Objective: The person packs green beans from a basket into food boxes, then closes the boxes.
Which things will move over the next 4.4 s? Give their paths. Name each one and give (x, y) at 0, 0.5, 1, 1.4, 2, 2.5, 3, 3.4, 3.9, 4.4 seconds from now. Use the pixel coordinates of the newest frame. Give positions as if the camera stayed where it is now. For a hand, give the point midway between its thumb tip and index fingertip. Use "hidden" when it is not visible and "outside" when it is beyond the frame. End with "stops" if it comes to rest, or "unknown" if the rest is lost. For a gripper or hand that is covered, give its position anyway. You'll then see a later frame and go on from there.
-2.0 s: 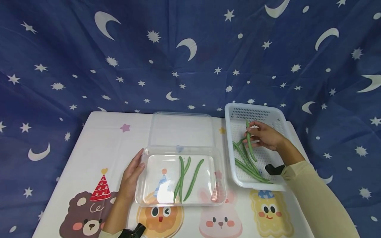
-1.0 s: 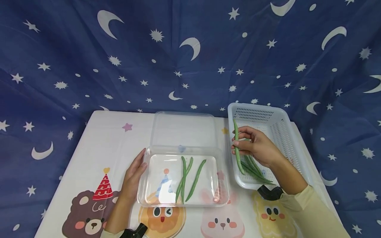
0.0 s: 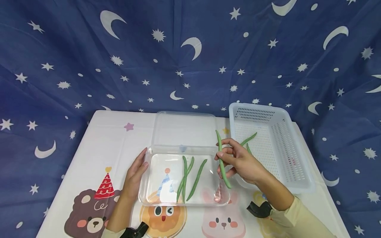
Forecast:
green bean: (221, 159) (215, 165) (207, 165) (206, 167) (193, 178) stops
right hand: (216, 150) (210, 154) (204, 155) (202, 157) (203, 160) (211, 156) (242, 139) (247, 136) (242, 139) (238, 145)

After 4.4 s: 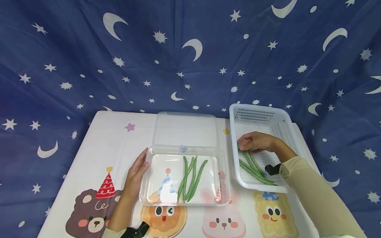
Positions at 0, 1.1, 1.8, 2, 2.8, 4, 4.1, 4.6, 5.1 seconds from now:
green bean: (251, 163) (251, 161) (250, 154) (253, 151) (255, 145) (235, 154) (234, 155) (219, 160) (213, 163)
right hand: (238, 145) (237, 150) (245, 140) (249, 136) (251, 134) (231, 144) (229, 145) (216, 151) (208, 152)

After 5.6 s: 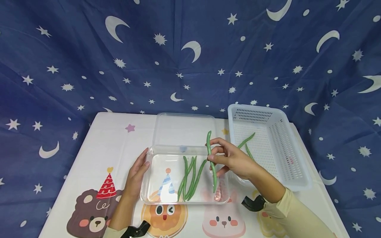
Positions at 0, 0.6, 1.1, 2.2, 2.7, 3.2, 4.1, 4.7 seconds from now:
green bean: (211, 161) (210, 162) (204, 166) (202, 172) stops
right hand: (207, 151) (206, 152) (204, 156) (235, 137) (247, 132) (249, 136) (244, 145) (247, 145)

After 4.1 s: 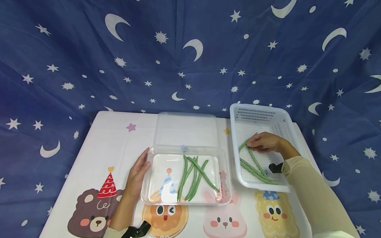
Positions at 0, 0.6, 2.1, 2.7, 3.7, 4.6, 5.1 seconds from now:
green bean: (255, 159) (254, 159) (261, 151) (253, 153) (238, 158) (228, 161) (222, 159)
right hand: (246, 145) (249, 145) (251, 143) (245, 145) (231, 148) (221, 150) (216, 150)

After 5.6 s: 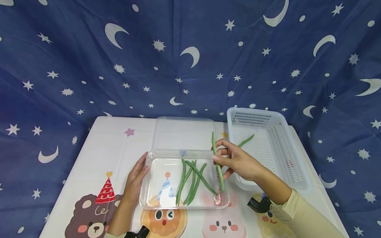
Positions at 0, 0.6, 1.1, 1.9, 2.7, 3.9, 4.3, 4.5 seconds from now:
green bean: (217, 163) (216, 163) (215, 163) (214, 164) (188, 183) stops
right hand: (213, 154) (211, 154) (210, 155) (209, 157) (225, 145) (238, 161) (238, 165) (239, 166)

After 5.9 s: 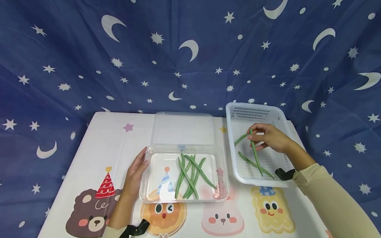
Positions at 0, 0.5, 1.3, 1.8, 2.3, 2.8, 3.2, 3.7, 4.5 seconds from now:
green bean: (255, 153) (248, 152) (235, 157) (229, 162) (226, 165) (222, 166) (192, 172) stops
right hand: (247, 136) (240, 133) (229, 136) (223, 138) (219, 141) (216, 138) (214, 139) (220, 138) (241, 136)

